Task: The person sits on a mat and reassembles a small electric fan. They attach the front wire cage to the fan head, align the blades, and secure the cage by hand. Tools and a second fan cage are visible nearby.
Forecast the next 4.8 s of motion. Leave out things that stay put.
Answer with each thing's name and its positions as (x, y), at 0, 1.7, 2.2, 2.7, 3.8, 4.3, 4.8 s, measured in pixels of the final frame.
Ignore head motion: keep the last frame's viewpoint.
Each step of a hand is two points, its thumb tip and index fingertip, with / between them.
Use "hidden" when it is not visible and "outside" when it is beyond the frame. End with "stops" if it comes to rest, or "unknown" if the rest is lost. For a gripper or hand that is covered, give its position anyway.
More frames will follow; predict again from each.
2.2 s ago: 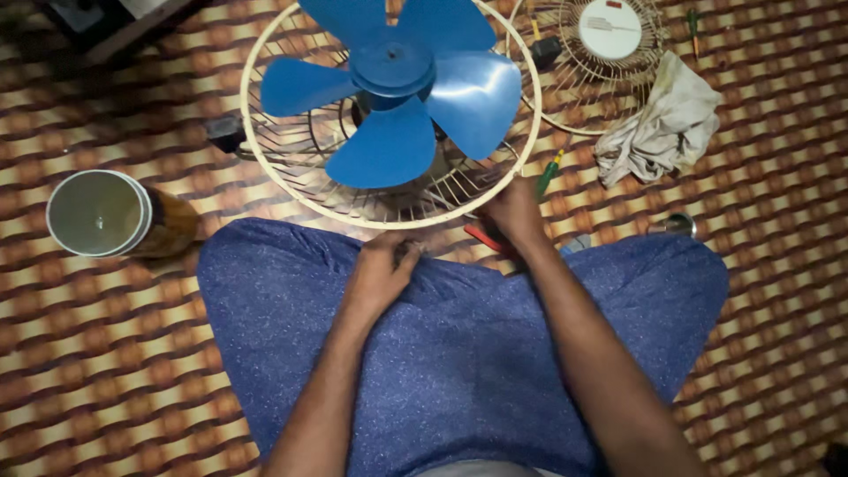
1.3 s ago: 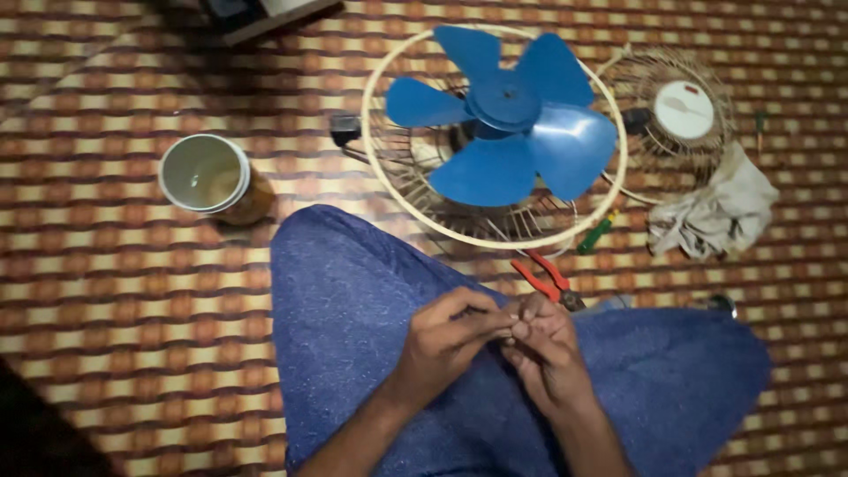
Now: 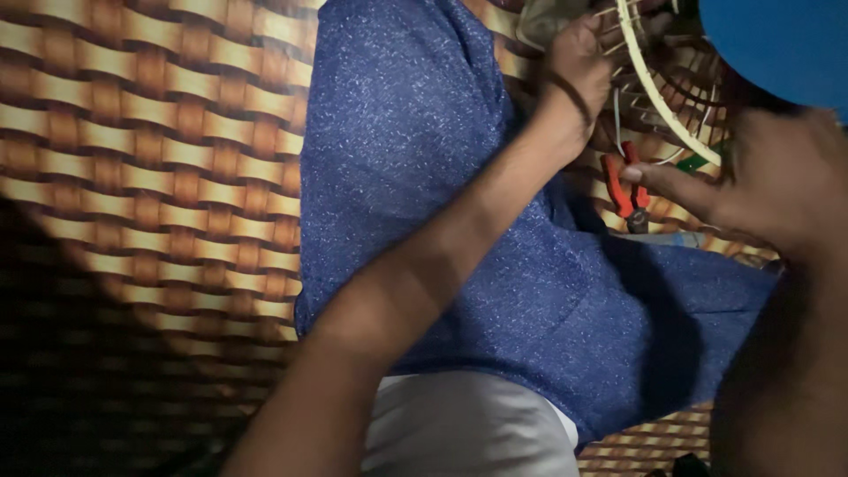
electric fan with blue blades and wire cage: (755, 53) (700, 86) (701, 88) (706, 85) outside outside outside
right hand: (637, 187)/(721, 172) (650, 151)/(706, 76) (653, 151)/(707, 79) (661, 154)/(708, 87) (708, 156)/(731, 71) (718, 156)/(743, 87) (714, 165)/(737, 68)

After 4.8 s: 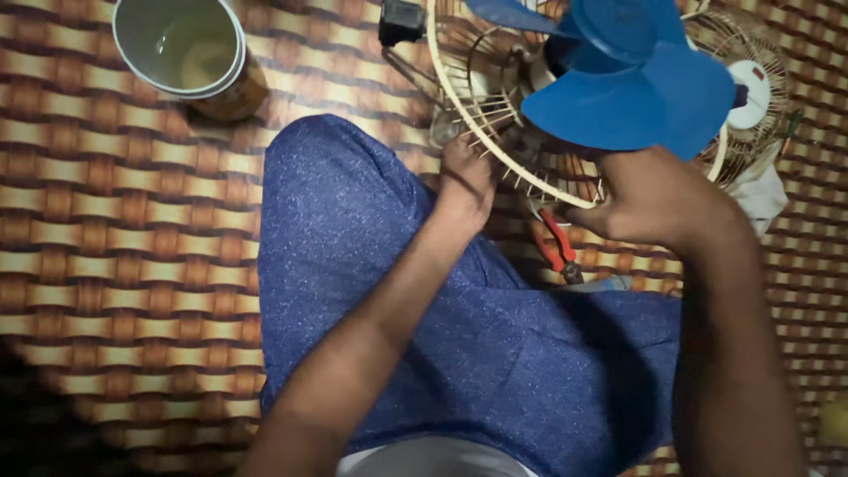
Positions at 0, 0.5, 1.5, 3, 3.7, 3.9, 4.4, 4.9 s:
left hand: (506, 139)/(503, 119) (503, 135)/(504, 119) (509, 132)/(511, 118) (489, 128)/(481, 102) (490, 126)/(485, 101) (507, 126)/(507, 109) (490, 124)/(503, 114) (489, 121)/(491, 102)
right hand: (575, 211)/(571, 138) (565, 211)/(561, 132) (563, 211)/(564, 131) (566, 205)/(564, 134) (565, 204)/(562, 137) (574, 201)/(565, 133) (561, 204)/(563, 147) (556, 201)/(561, 150)

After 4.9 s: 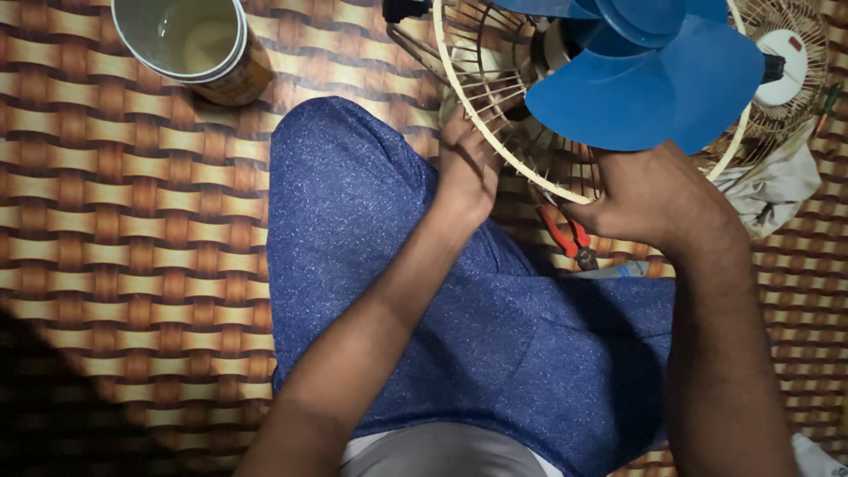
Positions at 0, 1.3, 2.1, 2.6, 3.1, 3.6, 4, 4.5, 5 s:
electric fan with blue blades and wire cage: (599, 60) (605, 47) (601, 52) (599, 52) (598, 48) (599, 40) stops
left hand: (493, 112)/(495, 92) (515, 113)/(519, 106) (515, 108)/(514, 101) (509, 103)/(511, 99) (514, 115)/(513, 101) stops
right hand: (561, 197)/(568, 144) (547, 218)/(556, 155) (548, 207)/(561, 158) (544, 212)/(552, 145) (547, 212)/(561, 151) (538, 206)/(548, 149) (541, 202)/(544, 148) (541, 205)/(548, 155) (539, 199)/(552, 151)

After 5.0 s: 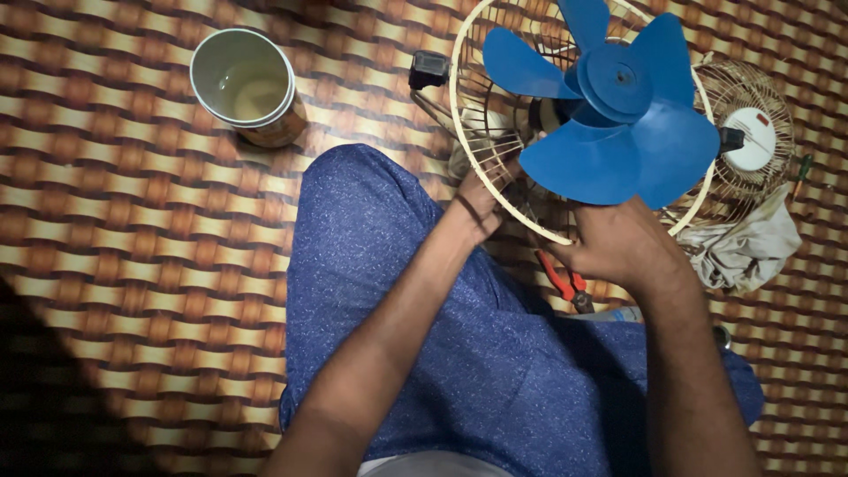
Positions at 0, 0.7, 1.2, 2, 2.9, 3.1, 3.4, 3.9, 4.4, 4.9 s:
electric fan with blue blades and wire cage: (591, 106) (597, 113) (592, 140) (598, 138) (583, 133) (581, 126) (582, 113) (588, 108) (588, 108) (617, 120)
left hand: (520, 162)/(524, 155) (519, 158)/(524, 153) (513, 159)/(522, 157) (517, 155)/(521, 150) (515, 159)/(516, 146) (514, 159)/(511, 144) (506, 161)/(506, 147) (490, 200)/(459, 167) (414, 124)/(384, 75) (494, 168)/(435, 94)
right hand: (541, 234)/(553, 195) (539, 243)/(545, 190) (546, 239)/(557, 191) (554, 243)/(566, 200) (533, 233)/(556, 199) (539, 236)/(555, 205) (538, 251)/(550, 197) (632, 280)/(644, 266) (666, 261)/(696, 234) (704, 214)/(750, 172)

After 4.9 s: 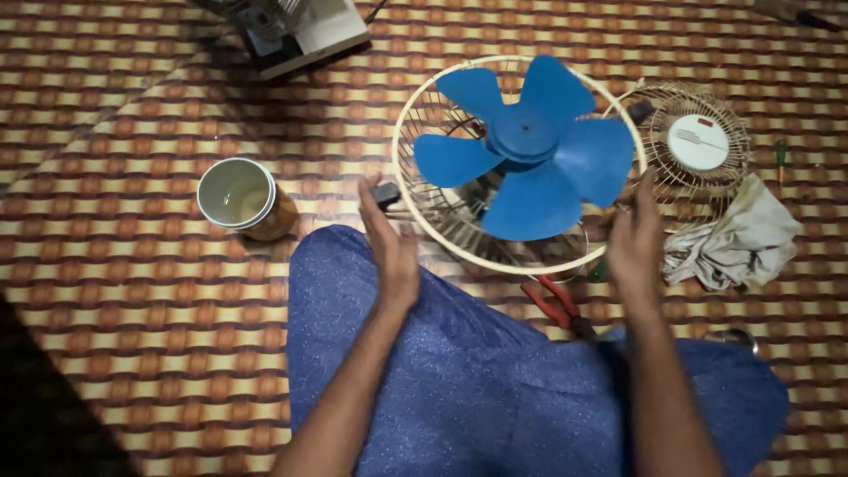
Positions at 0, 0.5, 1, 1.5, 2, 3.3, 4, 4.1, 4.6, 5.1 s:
electric fan with blue blades and wire cage: (519, 156) (533, 159) (538, 174) (520, 151) (476, 130) (473, 179) (485, 195) (481, 193) (461, 204) (442, 201)
left hand: (409, 220)/(359, 180) (497, 311)/(445, 261) (407, 142)/(406, 123) (414, 134)/(409, 109) (429, 210)/(389, 181) (448, 276)/(440, 256) (485, 274)/(477, 239) (476, 273)/(467, 241) (462, 269)/(480, 221) (460, 231)/(473, 215)
right hand: (622, 209)/(647, 164) (647, 152)/(653, 119) (591, 269)/(621, 238) (599, 232)/(606, 200) (599, 150)/(615, 125) (540, 265)/(541, 255) (456, 251)/(448, 230) (456, 238)/(443, 224) (452, 217)/(441, 205) (455, 223)/(447, 208)

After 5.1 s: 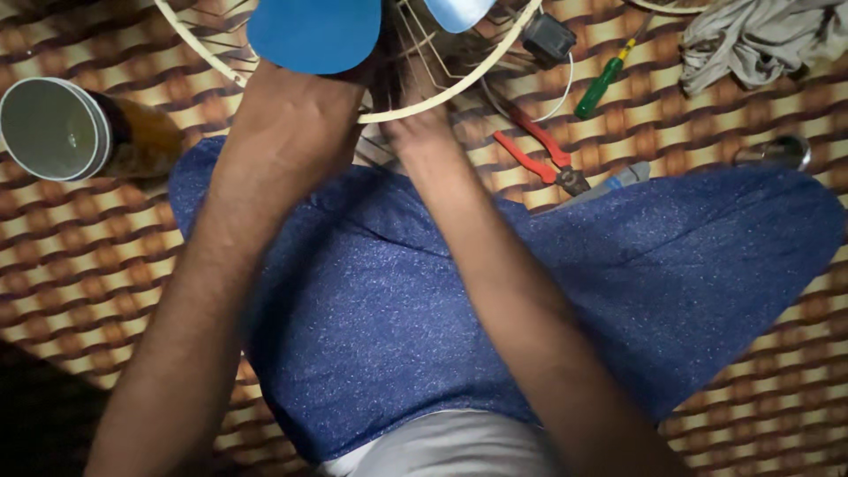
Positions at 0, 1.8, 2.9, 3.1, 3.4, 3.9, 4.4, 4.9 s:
electric fan with blue blades and wire cage: (358, 29) outside outside outside outside outside stops
left hand: (356, 92)/(368, 58) (359, 124)/(342, 77) (442, 100)/(384, 44) (430, 64)/(378, 32) (427, 122)/(366, 29) (401, 95)/(372, 43) stops
right hand: (406, 53)/(390, 31) (412, 47)/(385, 23) (424, 85)/(400, 62) (426, 89)/(403, 66) (428, 96)/(407, 73) (428, 104)/(408, 83) stops

